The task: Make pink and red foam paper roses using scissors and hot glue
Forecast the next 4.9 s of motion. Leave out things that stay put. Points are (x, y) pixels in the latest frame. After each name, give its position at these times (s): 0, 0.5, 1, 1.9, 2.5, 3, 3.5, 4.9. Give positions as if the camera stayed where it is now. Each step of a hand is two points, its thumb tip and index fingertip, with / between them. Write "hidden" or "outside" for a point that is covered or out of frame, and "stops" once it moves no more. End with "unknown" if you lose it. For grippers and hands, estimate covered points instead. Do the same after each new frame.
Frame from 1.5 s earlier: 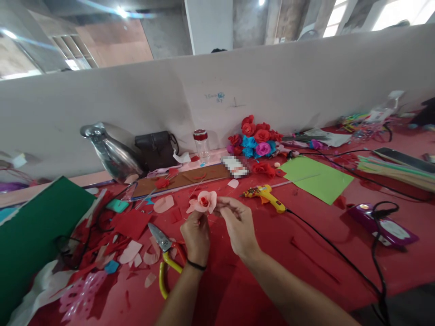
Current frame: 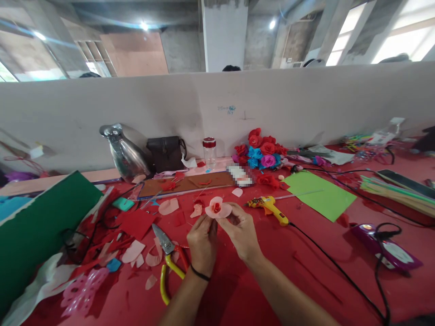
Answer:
pink foam rose with red center: (217, 208) (219, 208) (220, 210) (214, 203) (215, 205) (216, 207) (220, 211) (187, 207)
left hand: (215, 219)/(219, 215) (215, 220)/(220, 216) (216, 221)/(220, 214) (217, 217)/(221, 216) (217, 219)/(221, 217) (217, 221)/(222, 218) (221, 220)/(226, 220) (185, 214)/(190, 210)
right hand: (218, 216)/(215, 210) (217, 218)/(215, 211) (218, 217)/(218, 216) (218, 215)/(219, 215) (218, 216)/(218, 211) (218, 217)/(216, 213) (219, 216)/(218, 217) (195, 262)/(191, 258)

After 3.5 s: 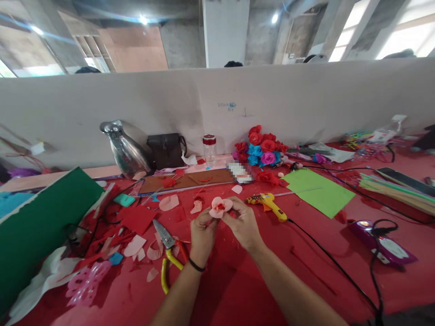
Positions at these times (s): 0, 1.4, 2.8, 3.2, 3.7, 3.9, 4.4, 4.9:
pink foam rose with red center: (220, 207) (187, 203) (168, 254) (173, 255) (171, 257) (170, 257) (168, 252) (165, 256)
scissors with yellow and red handles: (171, 249) (165, 255) outside outside outside outside outside (237, 319)
left hand: (221, 216)/(226, 215) (185, 209)/(190, 206) (159, 273)/(171, 268) (163, 272)/(173, 266) (164, 274)/(174, 268) (163, 273)/(174, 269) (161, 267)/(170, 269) (156, 266)/(166, 270)
right hand: (218, 212)/(218, 213) (195, 256)/(191, 252) outside/(204, 310) outside/(210, 311) outside/(208, 318) outside/(209, 321) outside outside/(226, 311)

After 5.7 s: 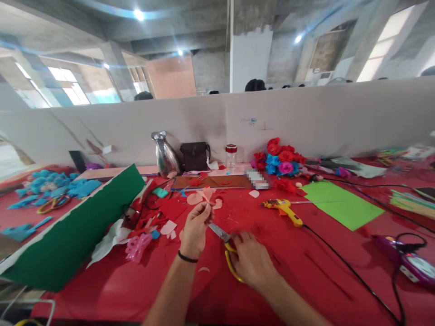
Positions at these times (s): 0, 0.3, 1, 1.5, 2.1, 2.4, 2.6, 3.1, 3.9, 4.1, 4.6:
pink foam rose with red center: (207, 195) (227, 188) (223, 189) (228, 191) (230, 192) (231, 193) (231, 193) (230, 193) (229, 193) (225, 191) (230, 191)
yellow hot glue gun: (284, 207) (284, 207) (273, 185) (258, 199) (254, 205) (253, 206) (253, 207) (253, 207) (254, 206) (262, 201) (278, 204)
left hand: (213, 206)/(212, 208) (230, 199)/(227, 201) (224, 199)/(221, 197) (228, 201)/(226, 199) (227, 203)/(227, 199) (228, 205)/(228, 199) (228, 204)/(227, 199) (228, 203)/(227, 200) (227, 204)/(225, 202) (224, 203)/(222, 199) (230, 202)/(227, 200)
right hand: (234, 251)/(232, 242) (278, 216)/(281, 212) (270, 200)/(270, 194) (254, 206)/(255, 203) (252, 210)/(250, 210) (251, 210)/(249, 208) (251, 211)/(248, 209) (252, 211)/(249, 210) (252, 211)/(250, 210) (259, 205)/(259, 211) (248, 203)/(246, 202)

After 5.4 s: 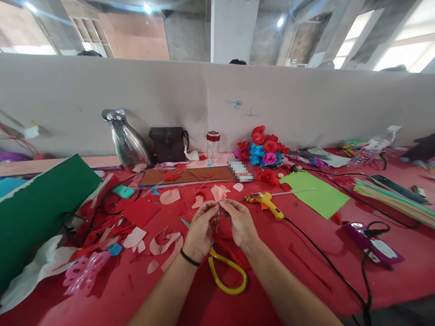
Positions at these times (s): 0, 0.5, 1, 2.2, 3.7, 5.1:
pink foam rose with red center: (220, 193) (217, 197) (215, 199) (218, 196) (200, 204) (206, 195)
yellow hot glue gun: (264, 200) (264, 200) (264, 200) (264, 200) (264, 200) (249, 197)
left hand: (220, 207)/(215, 204) (218, 206)/(216, 206) (219, 207)/(215, 207) (219, 208)/(216, 205) (212, 207)/(209, 202) (206, 205)/(205, 205)
right hand: (221, 203)/(221, 203) (219, 207)/(219, 209) (218, 210)/(217, 212) (221, 209)/(221, 204) (216, 229)/(209, 209) (247, 205)/(246, 204)

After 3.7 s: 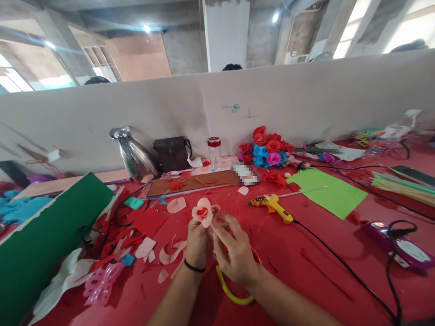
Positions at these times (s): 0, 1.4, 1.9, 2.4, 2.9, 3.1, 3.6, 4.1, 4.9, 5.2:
pink foam rose with red center: (203, 213) (210, 202) (211, 202) (213, 202) (210, 200) (215, 201) (218, 203) (216, 203) (209, 212) (201, 209)
yellow hot glue gun: (272, 203) (252, 202) (245, 209) (245, 208) (248, 207) (249, 206) (249, 205) (254, 203) (288, 204) (291, 206)
right hand: (220, 237)/(210, 218) (250, 211)/(250, 209) (243, 218)/(242, 211) (243, 217)/(243, 212) unknown

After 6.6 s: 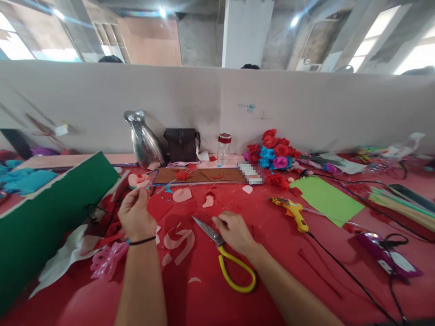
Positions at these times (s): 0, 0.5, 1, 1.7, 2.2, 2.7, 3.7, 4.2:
pink foam rose with red center: (139, 180) (127, 181) (162, 179) (193, 187) (182, 190) (195, 203) (154, 207) (174, 247)
scissors with yellow and red handles: (222, 245) (222, 245) (222, 245) (222, 245) (222, 245) (222, 245) (238, 241) (244, 312)
pink foam piece: (182, 195) (182, 195) (184, 195) (221, 194) (216, 195) (224, 221) (185, 212) (214, 256)
left hand: (145, 187)/(141, 191) (139, 187)/(133, 193) (165, 187)/(163, 188) (200, 196)/(200, 198) (215, 201)/(212, 196) (222, 220)/(216, 224) (189, 213)/(177, 216) (213, 263)/(200, 265)
right hand: (214, 218)/(220, 232) (208, 212)/(207, 218) (187, 193)/(188, 193) (222, 197)/(224, 192) (218, 197)/(221, 198) (228, 215)/(225, 221) (239, 275)/(239, 253) outside

